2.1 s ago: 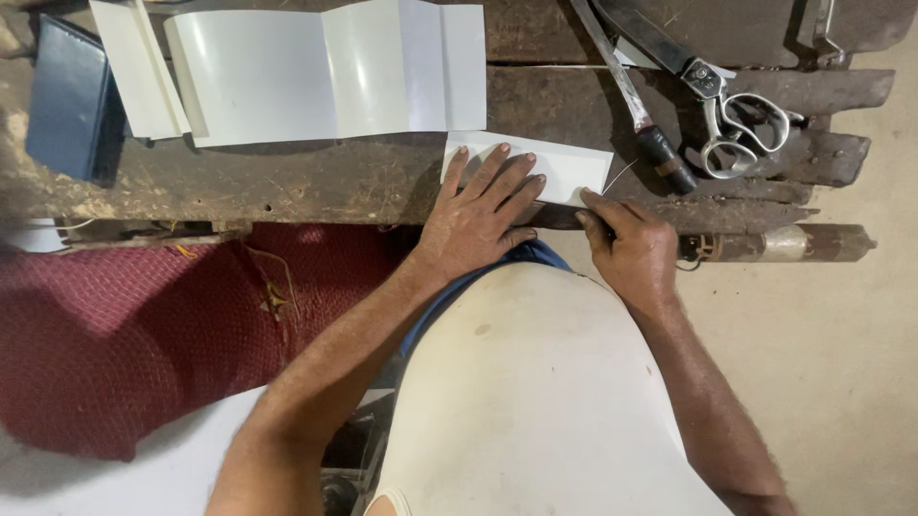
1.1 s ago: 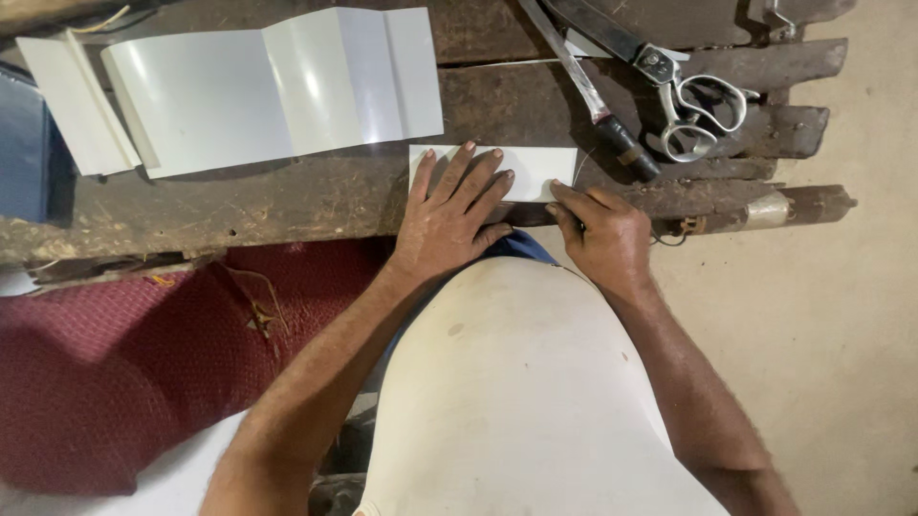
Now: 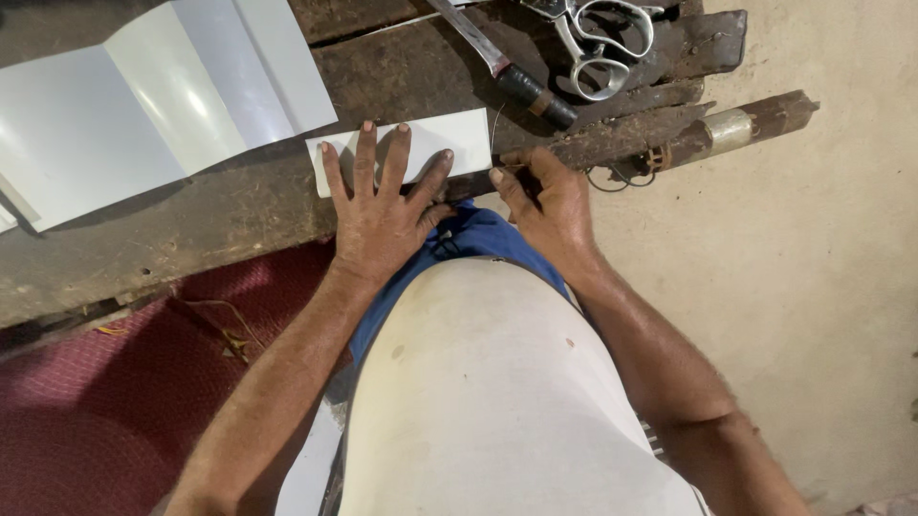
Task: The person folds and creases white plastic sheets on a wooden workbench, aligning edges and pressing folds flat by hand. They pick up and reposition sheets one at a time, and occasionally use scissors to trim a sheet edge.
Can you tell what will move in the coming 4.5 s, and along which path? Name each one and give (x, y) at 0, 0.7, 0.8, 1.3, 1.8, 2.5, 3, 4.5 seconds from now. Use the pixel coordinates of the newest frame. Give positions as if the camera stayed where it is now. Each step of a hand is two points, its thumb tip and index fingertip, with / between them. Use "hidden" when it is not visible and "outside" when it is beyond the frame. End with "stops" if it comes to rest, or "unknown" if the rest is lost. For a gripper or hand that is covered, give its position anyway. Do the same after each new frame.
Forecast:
small white plastic sheet: (402, 152) (404, 154) (405, 155) (406, 150) (402, 146) (398, 155) (402, 156) (387, 180)
left hand: (449, 218)/(447, 158) (436, 219)/(447, 163) (435, 217)/(448, 164) (466, 192)/(446, 157) (468, 159)/(452, 94) (447, 190)/(441, 145) (449, 190)/(437, 150) (426, 163)/(406, 148)
right hand: (495, 178)/(503, 176) (484, 166)/(493, 181) (484, 165)/(495, 180) (489, 163)/(511, 173) (478, 159)/(502, 171) (469, 191)/(480, 178) (470, 188)/(483, 195) (453, 175)/(450, 146)

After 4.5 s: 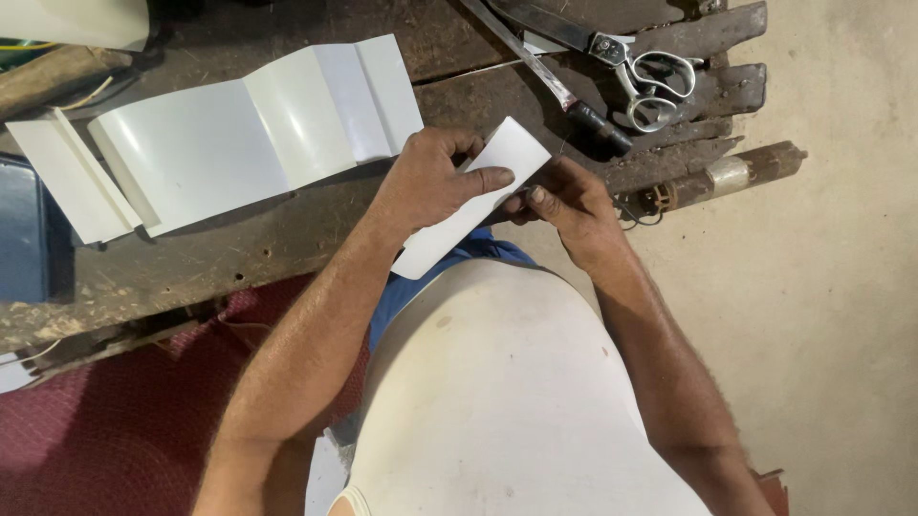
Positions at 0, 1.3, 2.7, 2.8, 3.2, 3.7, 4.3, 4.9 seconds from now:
small white plastic sheet: (468, 199) (497, 216) (546, 129) (546, 129) (546, 131) (540, 136) (545, 151) (490, 199)
left hand: (508, 183)/(484, 172) (523, 174)/(507, 181) (558, 106)/(531, 98) (560, 108)/(535, 100) (560, 103)/(547, 108) (553, 83)/(544, 108) (561, 102)/(548, 120) (521, 155)/(511, 152)
right hand: (531, 194)/(521, 171) (555, 169)/(543, 172) (506, 207)/(504, 195) (505, 208)/(503, 194) (505, 213)/(502, 199) (502, 213)/(498, 204) (501, 222)/(496, 208) (594, 159)/(589, 134)

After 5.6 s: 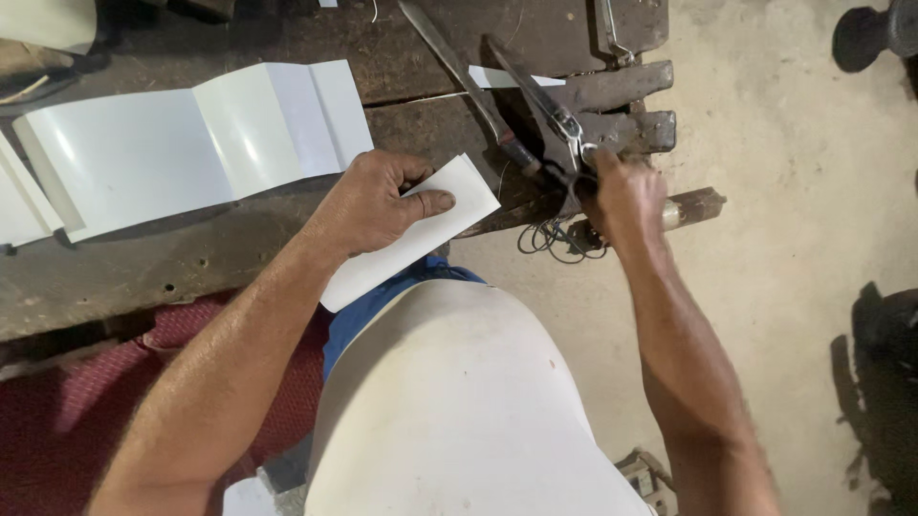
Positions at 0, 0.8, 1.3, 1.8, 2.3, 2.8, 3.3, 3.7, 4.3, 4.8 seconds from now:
small white plastic sheet: (412, 235) (418, 215) (415, 213) (415, 217) (415, 210) (375, 187) (388, 189) (392, 201) (382, 199) (383, 202)
large metal scissors: (565, 126) (542, 249) (542, 250) (545, 254) (577, 174) (557, 99) (561, 109) stops
left hand: (451, 204)/(447, 194) (470, 184)/(467, 174) (468, 180)/(465, 176) (471, 189)/(467, 181) (460, 180)/(450, 162) (429, 171)/(389, 113) (464, 206)/(400, 102) (397, 144)/(376, 105) (377, 129)/(358, 89) (406, 139)/(373, 83)
right hand: (599, 171)/(592, 153) (579, 319)/(557, 302) (570, 320)/(565, 310) (559, 318)/(567, 310) (574, 227)/(587, 240) (577, 163)/(579, 131) (488, 182)/(487, 168) (443, 186)/(438, 175) (439, 196)/(430, 176) (456, 190)/(459, 184)

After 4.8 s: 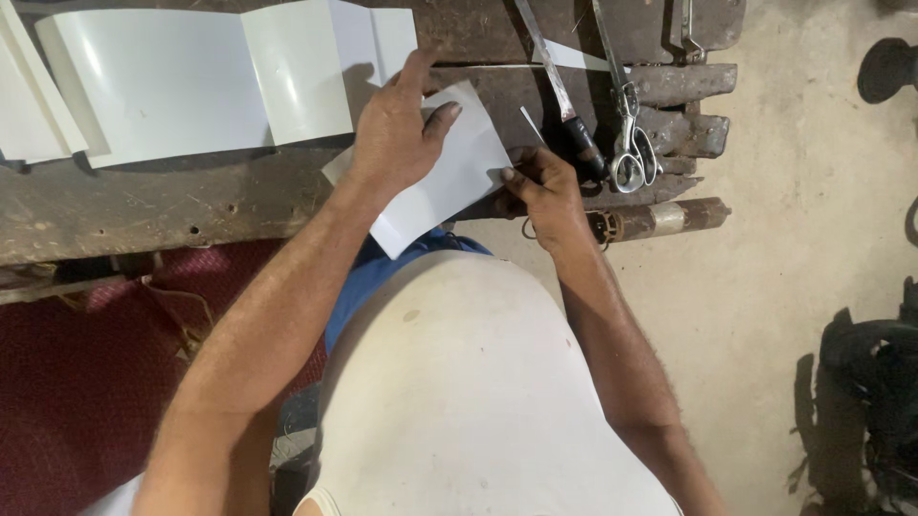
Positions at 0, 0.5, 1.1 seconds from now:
small white plastic sheet: (423, 169) (438, 114) (447, 37)
left hand: (459, 105)/(436, 39) (462, 225)/(453, 207) (486, 92)/(483, 88)
right hand: (499, 167)/(502, 161) (523, 155)/(524, 144) (500, 140)/(519, 123)

